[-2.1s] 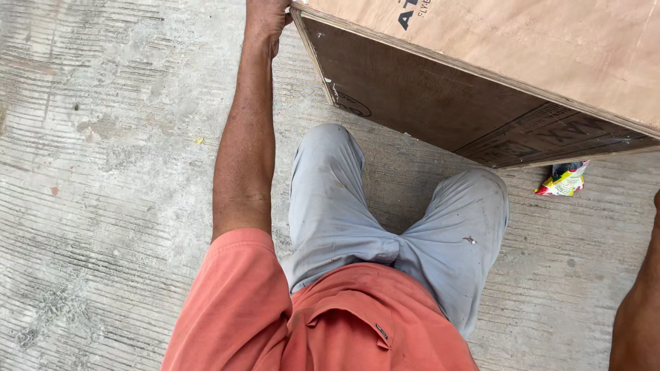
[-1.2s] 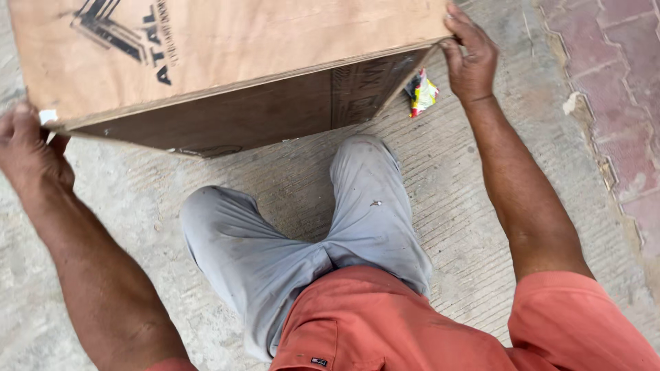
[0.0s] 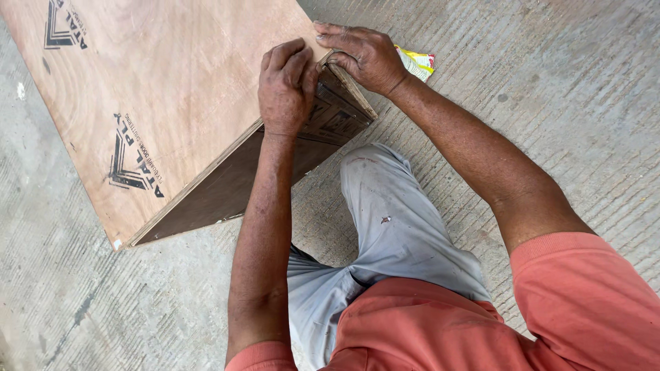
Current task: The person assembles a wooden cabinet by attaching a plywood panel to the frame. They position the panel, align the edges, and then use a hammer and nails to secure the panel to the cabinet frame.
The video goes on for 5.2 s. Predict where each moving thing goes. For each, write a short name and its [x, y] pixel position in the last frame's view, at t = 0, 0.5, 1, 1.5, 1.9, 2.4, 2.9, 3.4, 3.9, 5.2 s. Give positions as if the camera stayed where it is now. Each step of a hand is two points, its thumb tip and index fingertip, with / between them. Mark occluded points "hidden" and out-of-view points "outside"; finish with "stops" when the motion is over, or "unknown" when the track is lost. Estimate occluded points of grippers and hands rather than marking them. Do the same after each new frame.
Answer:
plywood panel with black logos: [160, 82] [175, 51] outside outside [171, 13] [177, 31] [185, 31] [172, 41] [163, 44] [166, 62]
left hand: [316, 63]/[307, 50] [320, 75]/[303, 59] [314, 83]/[296, 70] [317, 80]/[298, 67] [319, 80]/[301, 67] [321, 78]/[302, 67] [321, 80]/[302, 67] [323, 73]/[305, 59] [319, 73]/[305, 59] [96, 225]/[102, 227]
right hand: [331, 61]/[321, 39] [411, 102]/[421, 77] [488, 183]/[530, 156] [489, 179]/[534, 148] [491, 180]/[533, 150] [491, 182]/[533, 153] [493, 185]/[534, 157] [383, 77]/[383, 53] [320, 57]/[320, 43] [303, 60]/[324, 30]

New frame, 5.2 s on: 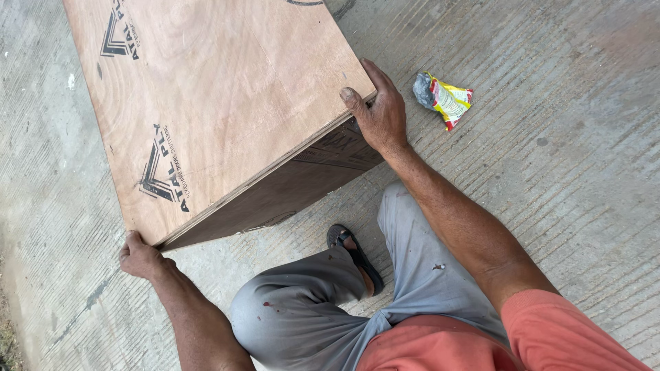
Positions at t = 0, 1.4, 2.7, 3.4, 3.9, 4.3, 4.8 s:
plywood panel with black logos: [211, 82] [211, 86] [220, 87] [211, 76] [214, 69] [217, 80] [247, 50]
left hand: [125, 227]/[131, 229] [113, 229]/[118, 232] [120, 227]/[125, 226] [119, 226]/[125, 225] [118, 226]/[124, 225] [121, 229]/[125, 229] [165, 147]/[154, 139]
right hand: [344, 94]/[366, 64] [353, 101]/[375, 53] [354, 116]/[361, 87] [342, 114]/[358, 84] [342, 105]/[355, 90] stops

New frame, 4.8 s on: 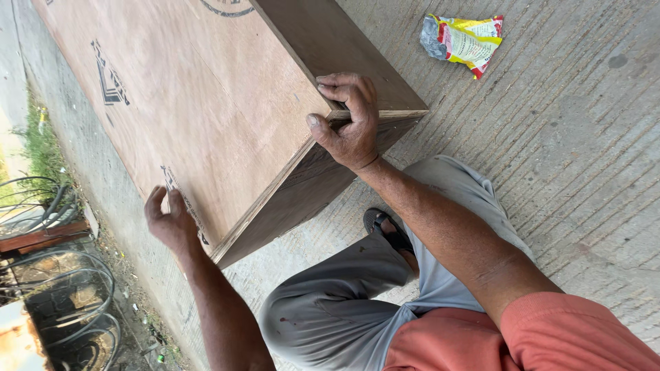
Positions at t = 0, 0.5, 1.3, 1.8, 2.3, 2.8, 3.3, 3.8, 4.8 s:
plywood panel with black logos: [186, 93] [177, 73] [169, 65] [171, 75] [179, 97] [177, 105] [180, 89] [181, 92] [187, 98]
left hand: [175, 188]/[163, 182] [283, 47]/[265, 20] outside outside [289, 28]/[280, 27] [324, 72]/[318, 70] [278, 60]/[269, 38] [280, 58]/[269, 36] [335, 83]/[325, 83]
right hand: [308, 114]/[323, 92] [308, 119]/[323, 98] [311, 123]/[326, 103] [311, 126]/[329, 103] [317, 121]/[335, 98] [316, 118]/[334, 94] [311, 121]/[330, 100] [309, 121]/[328, 101] [316, 126]/[338, 105]

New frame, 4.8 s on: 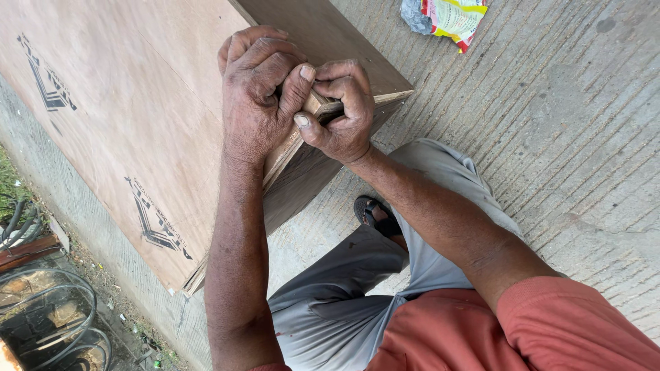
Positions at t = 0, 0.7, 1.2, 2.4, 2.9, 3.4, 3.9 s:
plywood panel with black logos: [139, 98] [142, 107] [129, 105] [125, 105] [119, 87] [224, 141] [246, 134]
left hand: [317, 67]/[304, 68] [312, 61]/[303, 68] [264, 40]/[264, 23] [247, 34]/[231, 6] [248, 36]/[232, 6] [278, 22]/outside [186, 256]/[196, 260]
right hand: [298, 119]/[319, 92] [299, 111]/[319, 92] [293, 115]/[316, 90] [293, 102]/[301, 65] [293, 99]/[290, 53] [328, 55]/[313, 11] [336, 25]/outside

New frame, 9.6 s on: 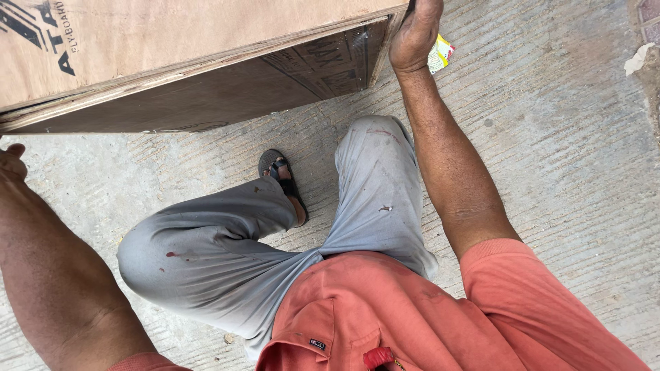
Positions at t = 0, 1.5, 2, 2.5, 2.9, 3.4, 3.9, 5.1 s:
plywood panel with black logos: hidden [212, 29] outside outside outside outside outside outside

